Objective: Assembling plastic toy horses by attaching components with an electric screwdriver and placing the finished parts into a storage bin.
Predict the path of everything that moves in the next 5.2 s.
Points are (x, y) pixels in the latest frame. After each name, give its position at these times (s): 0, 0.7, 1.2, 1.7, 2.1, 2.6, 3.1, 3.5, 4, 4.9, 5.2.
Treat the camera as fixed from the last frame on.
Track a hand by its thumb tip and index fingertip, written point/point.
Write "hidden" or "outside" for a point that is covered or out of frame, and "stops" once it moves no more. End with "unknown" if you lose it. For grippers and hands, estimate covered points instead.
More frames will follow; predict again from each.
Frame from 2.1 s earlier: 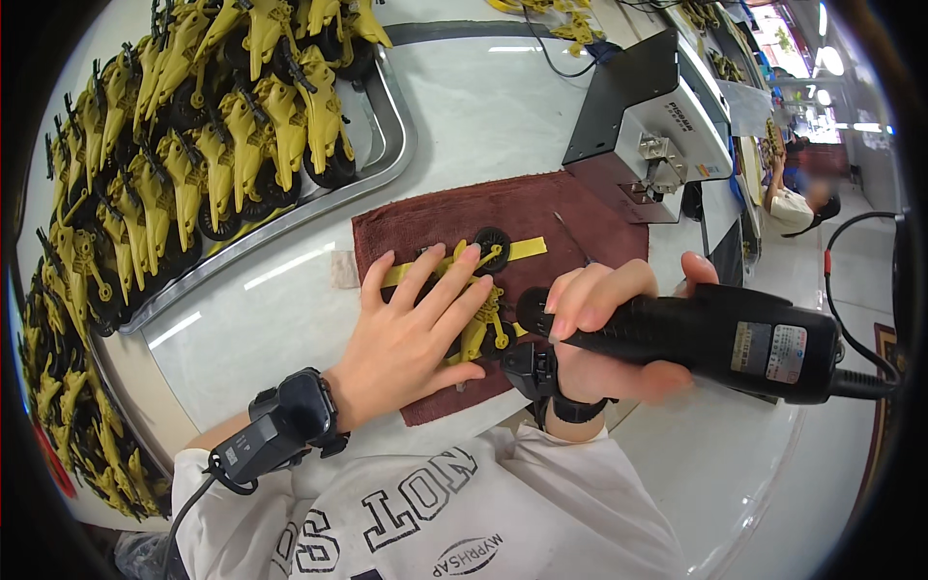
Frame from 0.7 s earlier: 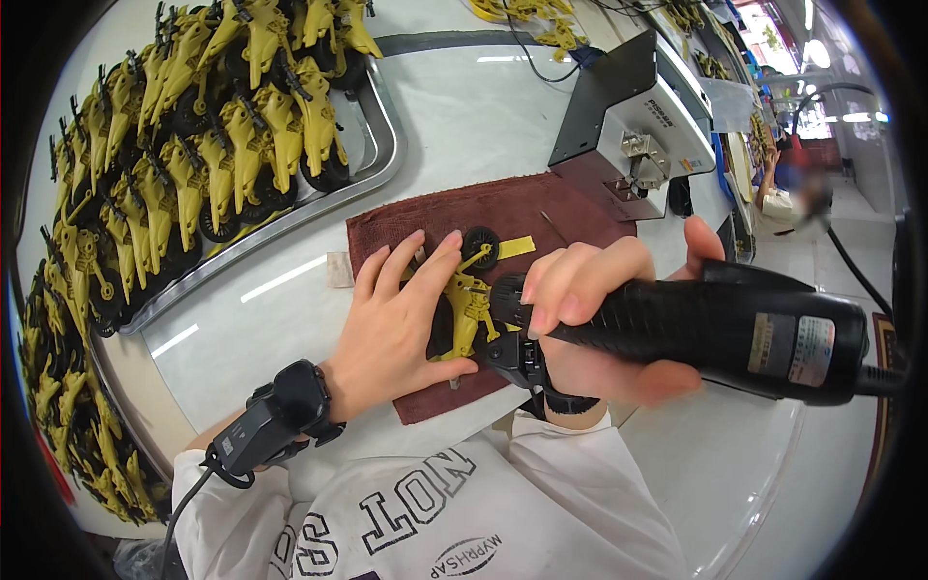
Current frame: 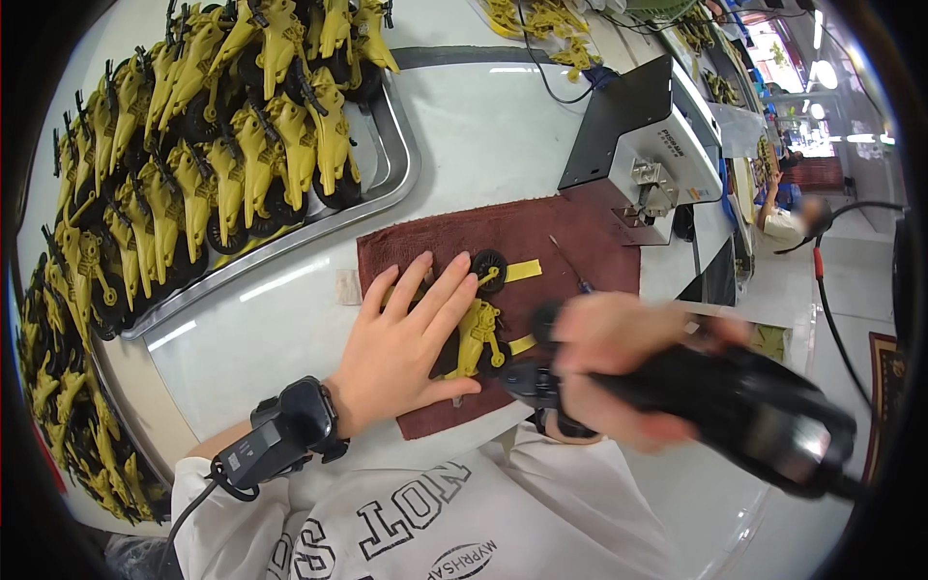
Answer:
black electric screwdriver: (710, 394) (731, 348) (694, 261) (688, 246) (775, 227) (688, 451) (634, 461) (744, 407) (745, 313) (667, 408) (678, 455)
yellow plastic toy motorcycle: (473, 319) (469, 317) (474, 321) (465, 330) (465, 326) (471, 319) (477, 320) (475, 319) (471, 320) (479, 315) (501, 312)
left hand: (473, 387)/(472, 280) (475, 386)/(474, 280) (473, 386)/(474, 281) (466, 384)/(480, 292) (475, 388)/(477, 293) (470, 388)/(482, 290) (465, 380)/(487, 290) (471, 384)/(489, 294) (473, 382)/(483, 290) (475, 379)/(491, 285) (480, 378)/(501, 290)
right hand: (666, 458)/(744, 306) (710, 371)/(742, 238) (639, 254)/(665, 179) (581, 264)/(638, 174) (780, 205)/(791, 193) (598, 498)/(702, 389) (519, 479)/(593, 402) (761, 444)/(804, 339) (760, 319)/(760, 229) (581, 423)/(664, 347) (723, 468)/(758, 396)

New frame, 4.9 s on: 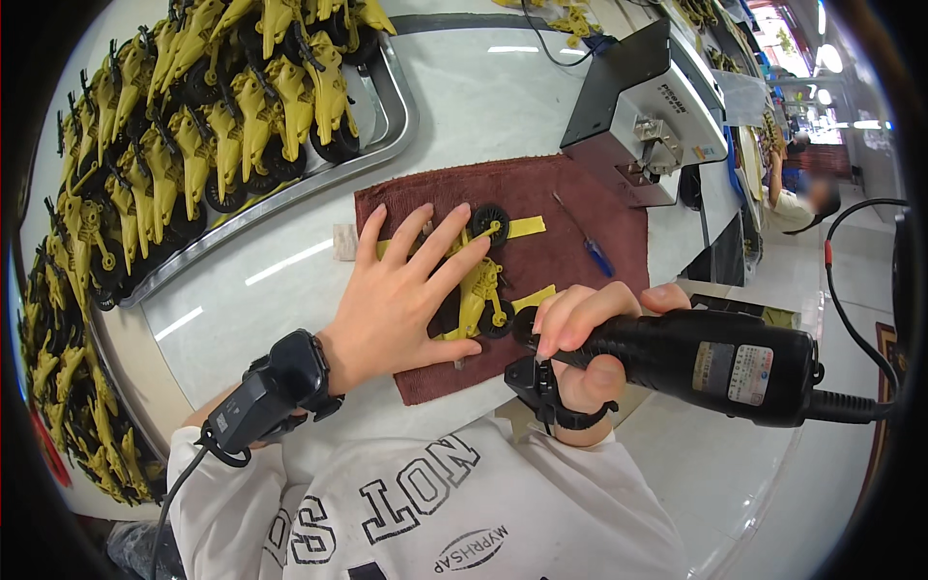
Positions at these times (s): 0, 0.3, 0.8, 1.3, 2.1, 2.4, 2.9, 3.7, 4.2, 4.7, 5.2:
black electric screwdriver: (674, 355) (690, 413) (685, 370) (689, 307) (554, 213) (554, 213) (554, 213) hidden hidden hidden hidden
yellow plastic toy motorcycle: (477, 281) (499, 275) (461, 256) (111, 485) (147, 523) (147, 523) (147, 523) (150, 498) (149, 519) (115, 498) (115, 498)
left hand: (472, 343)/(484, 242) (477, 342)/(494, 246) (445, 334)/(458, 236) unknown
right hand: (580, 377)/(667, 288) (740, 433)/(774, 349) (761, 355)/(745, 313) (724, 281)/(721, 234) (594, 244)/(637, 187) (649, 262)/(681, 218) (410, 342)/(318, 262) unknown

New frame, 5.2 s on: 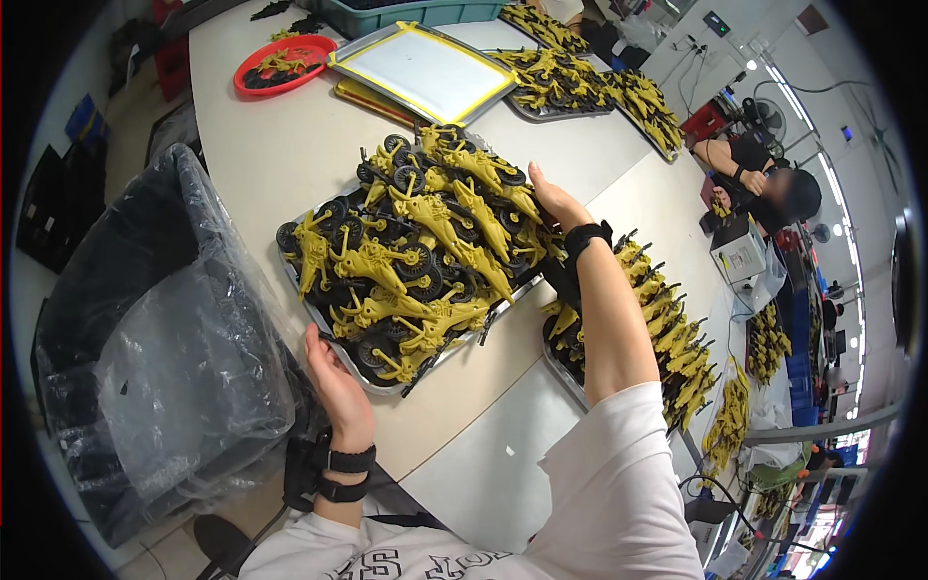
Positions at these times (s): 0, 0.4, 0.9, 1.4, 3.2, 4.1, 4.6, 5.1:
yellow plastic toy motorcycle: (309, 249) (310, 245) (223, 261) (62, 439) hidden hidden hidden hidden
metal tray: (423, 273) (424, 264) (421, 270) (161, 410) (382, 211) (384, 243) stops
gray plastic-lined storage bin: (171, 348) (171, 348) (171, 348) (171, 348) (171, 348) (174, 423) (180, 456) (185, 401)
left hand: (309, 339)/(319, 319) (308, 359)/(308, 321) (290, 425)/(260, 374) (152, 551)/(114, 526) (66, 441)/(86, 416) (181, 461)/(164, 460) (128, 520)/(102, 507) (114, 493)/(112, 489)
right hand: (532, 162)/(536, 189) (552, 162)/(550, 184) (613, 99)/(582, 118) (184, 145)/(255, 96) (518, 258)/(495, 239) (482, 323)/(492, 295) (349, 418)/(349, 379) (369, 430)/(332, 390)

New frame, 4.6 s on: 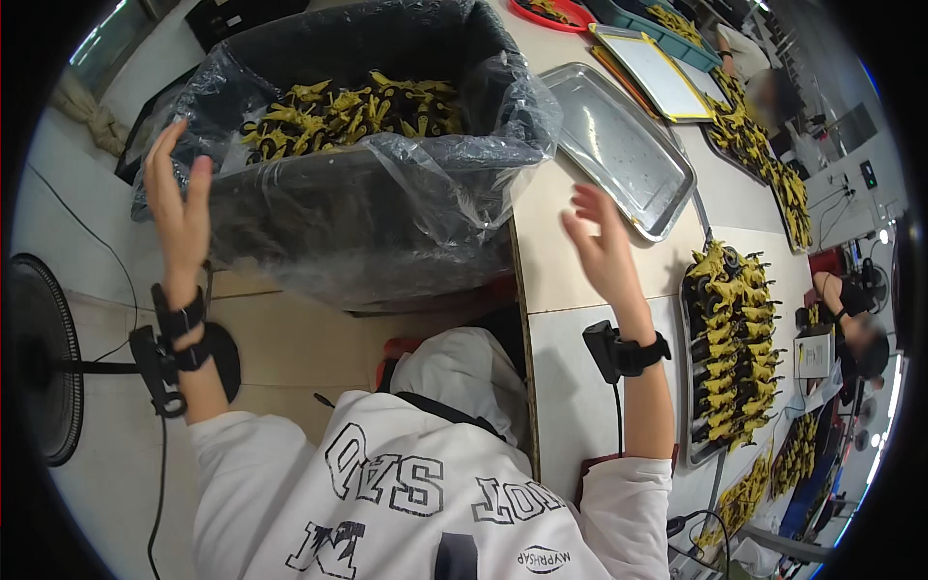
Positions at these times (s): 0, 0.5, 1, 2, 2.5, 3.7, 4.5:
gray plastic-lined storage bin: (355, 145) (353, 149) (331, 147) (325, 152) (326, 153) (349, 124) (333, 110)
left hand: (206, 155)/(186, 124) (181, 173)/(179, 174) (160, 153)/(158, 152) (163, 164)/(169, 173) (161, 173)/(167, 180) (131, 199)/(126, 197) (137, 190)/(125, 183)
right hand: (564, 214)/(577, 190) (518, 276)/(525, 212) (518, 273)/(530, 208) (414, 189)/(457, 183) (427, 200)/(460, 181) (488, 131)/(489, 117) (478, 161)/(491, 127)

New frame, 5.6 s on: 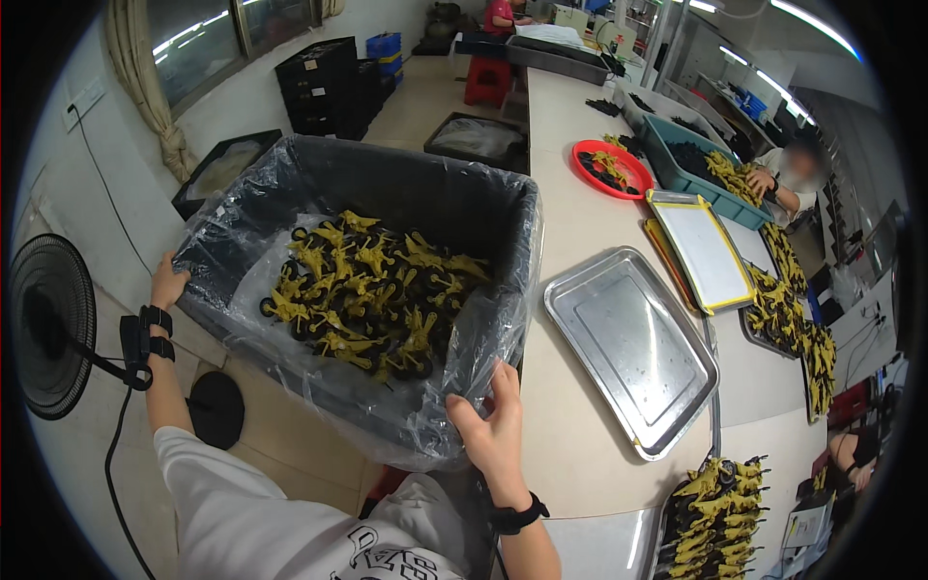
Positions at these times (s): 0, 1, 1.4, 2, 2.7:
gray plastic-lined storage bin: (365, 290) (467, 403) (423, 452) (482, 485) (424, 468)
left hand: (185, 273)/(174, 250) (514, 455)/(511, 463) (484, 464)/(483, 466) (415, 465)/(417, 459) (267, 538)/(347, 577)
right hand: (454, 399)/(478, 355) (439, 336)/(466, 322) (466, 334)/(491, 320) (456, 441)/(485, 425) outside

